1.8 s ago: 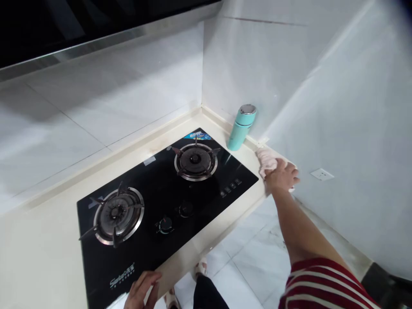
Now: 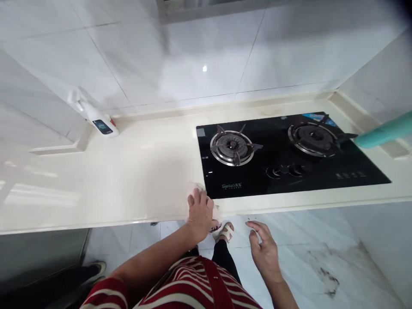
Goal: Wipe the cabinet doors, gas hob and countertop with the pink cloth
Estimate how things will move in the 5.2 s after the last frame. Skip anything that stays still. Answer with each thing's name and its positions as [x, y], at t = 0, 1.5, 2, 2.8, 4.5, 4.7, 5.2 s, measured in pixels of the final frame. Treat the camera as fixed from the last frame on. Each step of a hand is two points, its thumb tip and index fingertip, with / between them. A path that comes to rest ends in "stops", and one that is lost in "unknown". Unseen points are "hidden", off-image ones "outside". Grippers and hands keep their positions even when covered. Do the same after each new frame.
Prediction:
pink cloth: [202, 203] [94, 222] [137, 220] [179, 197] [206, 135] [207, 133] [203, 146]
left hand: [220, 223]/[211, 201] [96, 234]/[93, 216] [133, 218]/[129, 208] [179, 211]/[177, 197] [209, 132]/[211, 126] [212, 130]/[215, 124] [205, 143]/[208, 139]
right hand: [253, 232]/[247, 225] [242, 195]/[242, 186] unknown

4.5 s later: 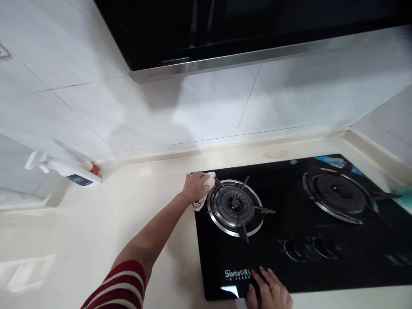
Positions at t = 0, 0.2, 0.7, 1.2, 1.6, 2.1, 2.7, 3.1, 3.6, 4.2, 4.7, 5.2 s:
pink cloth: [205, 189] [206, 184] [201, 204] [195, 204] [203, 240] [222, 264] [176, 235] [213, 262] [234, 259] [240, 283] [270, 231] [257, 248]
left hand: [208, 186]/[210, 177] [211, 181]/[215, 173] [203, 202]/[207, 194] [196, 203]/[198, 193] [208, 244]/[208, 226] [229, 263]/[231, 246] [180, 244]/[179, 221] [210, 269]/[216, 250] [238, 270]/[243, 248] [240, 282]/[243, 262] [198, 258]/[203, 254] [186, 258]/[192, 255]
right hand: [251, 284]/[253, 272] [252, 285]/[254, 272] [251, 284]/[253, 272] [252, 283]/[254, 271] [252, 282]/[253, 270] [253, 284]/[254, 271] [253, 284]/[253, 271] [254, 282]/[254, 268] [253, 282]/[253, 270] [231, 306]/[253, 272] [265, 246]/[271, 227] [251, 258]/[254, 240]

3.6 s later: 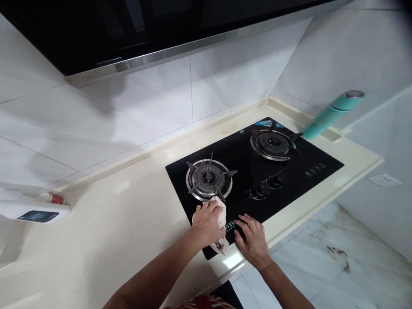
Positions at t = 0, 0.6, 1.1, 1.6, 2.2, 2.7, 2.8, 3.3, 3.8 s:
pink cloth: [219, 221] [226, 234] [238, 189] [233, 205] [178, 267] [190, 253] [194, 247] [190, 224] [163, 235]
left hand: [223, 228]/[223, 209] [225, 234]/[224, 219] [191, 234]/[194, 229] [181, 239]/[185, 235] [145, 252]/[151, 245] [180, 267]/[178, 249] [204, 267]/[197, 239] [200, 237]/[194, 218] [167, 243]/[167, 232]
right hand: [237, 231]/[235, 222] [222, 252]/[233, 222] [238, 201]/[238, 185] [231, 215]/[229, 201] [173, 267]/[172, 250] [212, 237]/[211, 225] [212, 240]/[208, 232] [205, 225]/[197, 214] [184, 238]/[176, 235]

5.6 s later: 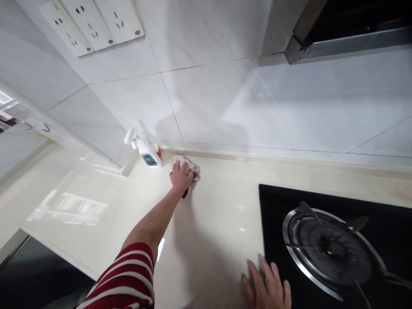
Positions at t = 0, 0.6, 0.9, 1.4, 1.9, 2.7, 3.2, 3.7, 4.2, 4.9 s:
pink cloth: [189, 170] [206, 211] [177, 186] [213, 175] [253, 246] [203, 223] [156, 228] [209, 240] [160, 240] [114, 267]
left hand: [190, 173]/[187, 164] [204, 219]/[206, 206] [175, 186]/[172, 178] [214, 179]/[214, 169] [256, 267]/[262, 249] [201, 226]/[203, 210] [154, 225]/[151, 212] [215, 247]/[213, 225] [161, 243]/[160, 224] [111, 271]/[106, 257]
right hand: [247, 282]/[252, 264] [251, 277]/[254, 264] [248, 278]/[251, 265] [250, 280]/[252, 268] [287, 294]/[287, 276] [272, 285]/[271, 273] [260, 287]/[261, 276] [264, 284]/[264, 277] [261, 284]/[263, 280] [265, 288]/[265, 285]

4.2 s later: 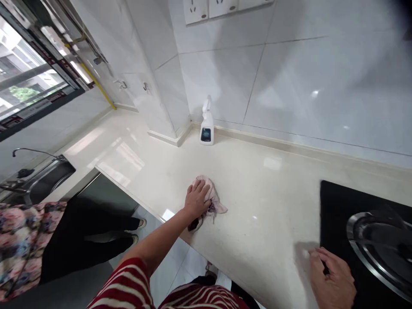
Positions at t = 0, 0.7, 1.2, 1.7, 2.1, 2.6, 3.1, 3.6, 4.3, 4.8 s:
pink cloth: [209, 199] [168, 209] [212, 241] outside outside [311, 235] [285, 299] outside [300, 292] outside
left hand: [210, 201]/[210, 187] [166, 210]/[162, 199] [211, 249]/[209, 229] outside outside [220, 225]/[219, 214] stops
right hand: [314, 257]/[312, 257] [319, 260]/[315, 260] [318, 258]/[315, 256] outside outside [314, 236]/[317, 218] outside/[286, 305] outside [275, 278]/[266, 253] outside

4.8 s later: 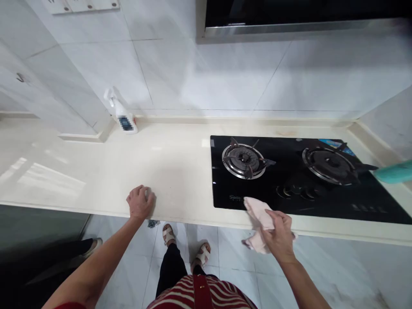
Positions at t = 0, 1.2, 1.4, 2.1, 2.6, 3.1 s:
pink cloth: [260, 223] [204, 208] [200, 206] [171, 194] [177, 185] [102, 192]
left hand: [151, 194]/[149, 189] [148, 195]/[148, 193] [148, 196]/[148, 194] [173, 201]/[163, 188] [182, 192]/[177, 183] [100, 191]/[95, 189]
right hand: [263, 227]/[265, 211] [198, 217]/[199, 202] [193, 212]/[195, 198] [195, 192]/[194, 184] [203, 197]/[202, 185] [200, 199]/[200, 185]

